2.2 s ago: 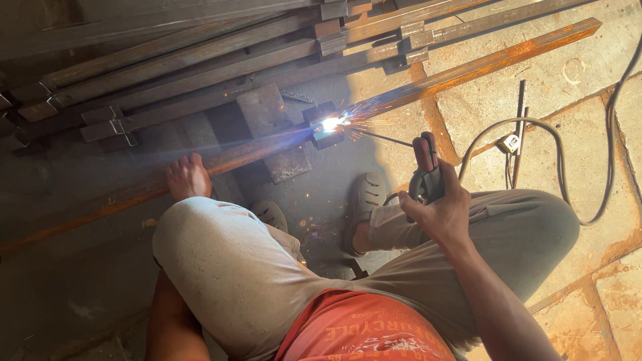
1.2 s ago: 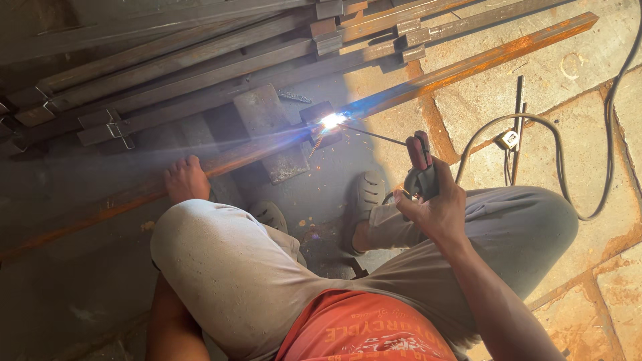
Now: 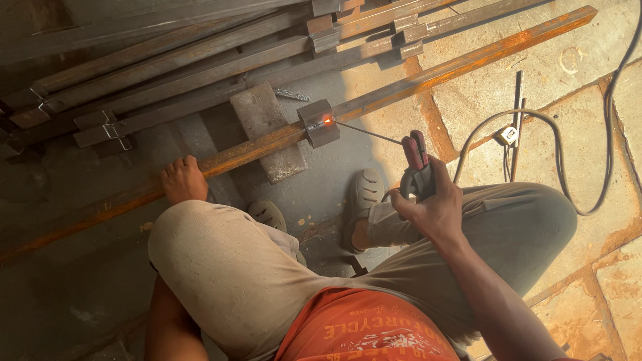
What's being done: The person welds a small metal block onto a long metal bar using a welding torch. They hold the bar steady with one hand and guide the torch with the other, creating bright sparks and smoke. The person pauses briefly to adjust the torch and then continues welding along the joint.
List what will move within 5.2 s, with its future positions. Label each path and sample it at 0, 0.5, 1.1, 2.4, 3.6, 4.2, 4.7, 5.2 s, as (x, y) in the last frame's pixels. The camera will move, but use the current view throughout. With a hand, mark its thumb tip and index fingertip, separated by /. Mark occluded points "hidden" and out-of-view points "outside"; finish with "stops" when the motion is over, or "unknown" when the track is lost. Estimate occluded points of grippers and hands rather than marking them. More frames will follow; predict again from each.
red and black welding torch with electrode: (419, 169) (417, 168) (414, 169) (414, 168) (446, 168) (429, 179) (414, 185) (403, 183)
long rusty metal bar with block: (295, 132) (294, 134) (294, 131) (294, 132) (295, 138) (299, 146) stops
left hand: (192, 162)/(191, 160) (196, 163)/(192, 156) (197, 163)/(192, 156) (195, 162)/(190, 159) (205, 178)/(199, 162) (208, 178)/(201, 171) (206, 172)/(200, 166) (206, 172)/(198, 165)
right hand: (394, 193)/(420, 158) (392, 192)/(417, 157) (390, 194)/(419, 157) (392, 193)/(417, 156) (414, 192)/(447, 160) (403, 204)/(430, 166) (392, 212)/(418, 172) (384, 211)/(405, 169)

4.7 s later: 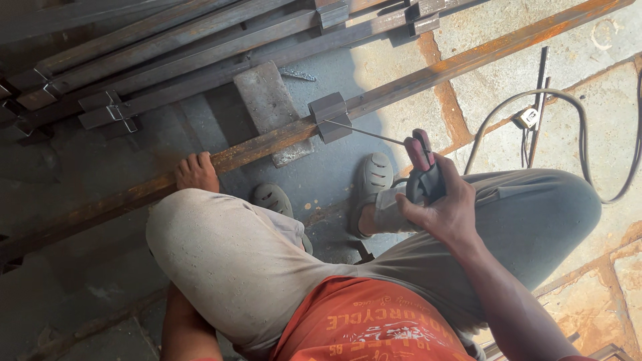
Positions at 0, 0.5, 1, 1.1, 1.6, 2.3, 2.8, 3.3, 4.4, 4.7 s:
red and black welding torch with electrode: (424, 169) (412, 168) (409, 167) (410, 166) (410, 163) (411, 160) (412, 158) stops
right hand: (400, 198)/(429, 156) (391, 196)/(415, 153) (387, 196)/(411, 152) (388, 195)/(412, 151) (389, 191)/(413, 150) (391, 190)/(416, 149) (390, 187)/(415, 148) stops

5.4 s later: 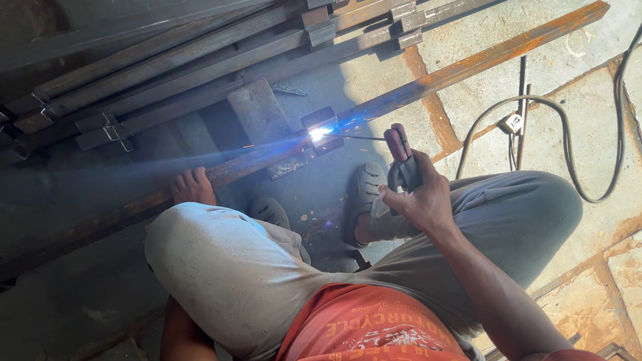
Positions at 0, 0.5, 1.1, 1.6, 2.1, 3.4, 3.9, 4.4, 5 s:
red and black welding torch with electrode: (402, 160) (420, 161) (413, 160) (411, 160) (408, 159) (404, 158) (412, 163) (404, 161) (401, 161)
right hand: (382, 189)/(405, 156) (396, 187)/(421, 153) (393, 187)/(415, 152) (390, 187)/(415, 152) (388, 187)/(412, 152) (384, 186)/(408, 149) (390, 189)/(416, 152) (385, 190)/(410, 152) (382, 190)/(408, 150)

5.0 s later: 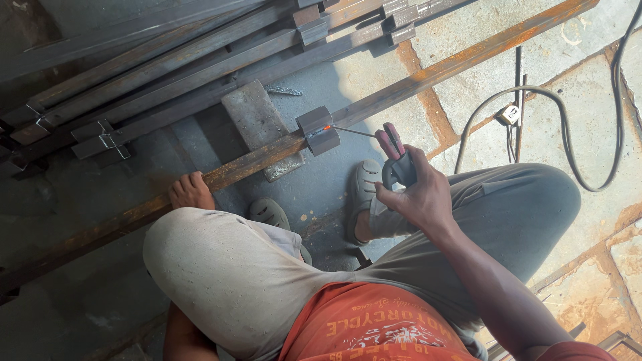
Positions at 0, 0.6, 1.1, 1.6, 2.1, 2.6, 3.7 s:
red and black welding torch with electrode: (397, 158) (395, 162) (394, 162) (394, 161) (401, 162) (393, 161) (422, 158)
right hand: (380, 187)/(404, 147) (377, 190)/(400, 149) (376, 190)/(399, 149) (375, 190)/(398, 149) (380, 189)/(404, 150) (377, 188)/(400, 150) (396, 186)/(424, 149)

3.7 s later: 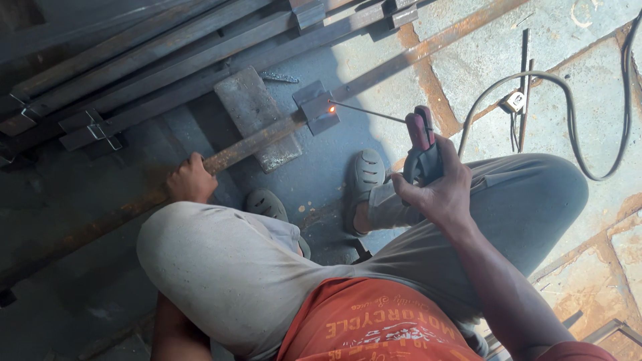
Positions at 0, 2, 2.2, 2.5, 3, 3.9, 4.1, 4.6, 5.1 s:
red and black welding torch with electrode: (423, 148) (536, 111) (558, 81) (434, 132) (412, 138) (403, 139) (407, 128) (408, 129) (405, 137)
long rusty metal bar with block: (292, 122) (268, 123) stops
left hand: (207, 167)/(198, 153) (196, 163)/(182, 144) (197, 167)/(180, 147) (183, 177)/(170, 152) (183, 172)/(170, 144) stops
right hand: (396, 177)/(426, 139) (487, 136)/(547, 98) (520, 96)/(575, 64) (410, 142)/(431, 132) (395, 152)/(406, 136) (387, 152)/(398, 137) (391, 145)/(400, 131) (391, 144)/(399, 134) (389, 152)/(404, 142)

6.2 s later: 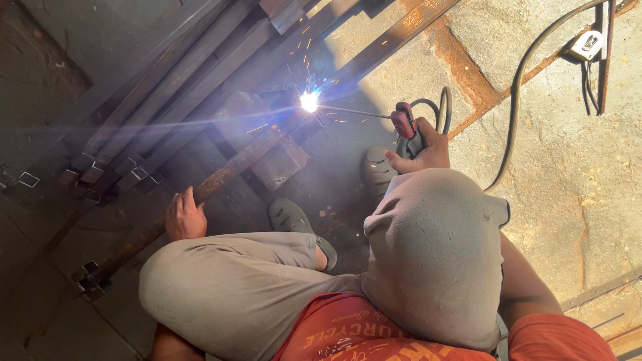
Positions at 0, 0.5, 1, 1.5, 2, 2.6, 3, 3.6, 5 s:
red and black welding torch with electrode: (406, 134) (410, 135) (407, 135) (411, 136) (431, 134) (396, 123) (386, 127) stops
long rusty metal bar with block: (273, 135) (271, 137) (271, 136) (272, 137) (273, 127) (264, 122) (263, 126) stops
left hand: (205, 198)/(189, 177) (206, 195)/(189, 174) (207, 196)/(189, 175) (211, 197)/(192, 175) (214, 193)/(199, 170) (211, 192)/(197, 167) (206, 192)/(192, 172) stops
right hand: (390, 156)/(404, 139) (392, 156)/(413, 142) (390, 157)/(404, 137) (394, 157)/(408, 138) (405, 151)/(423, 136) (375, 142)/(397, 126) (369, 147)/(389, 128) stops

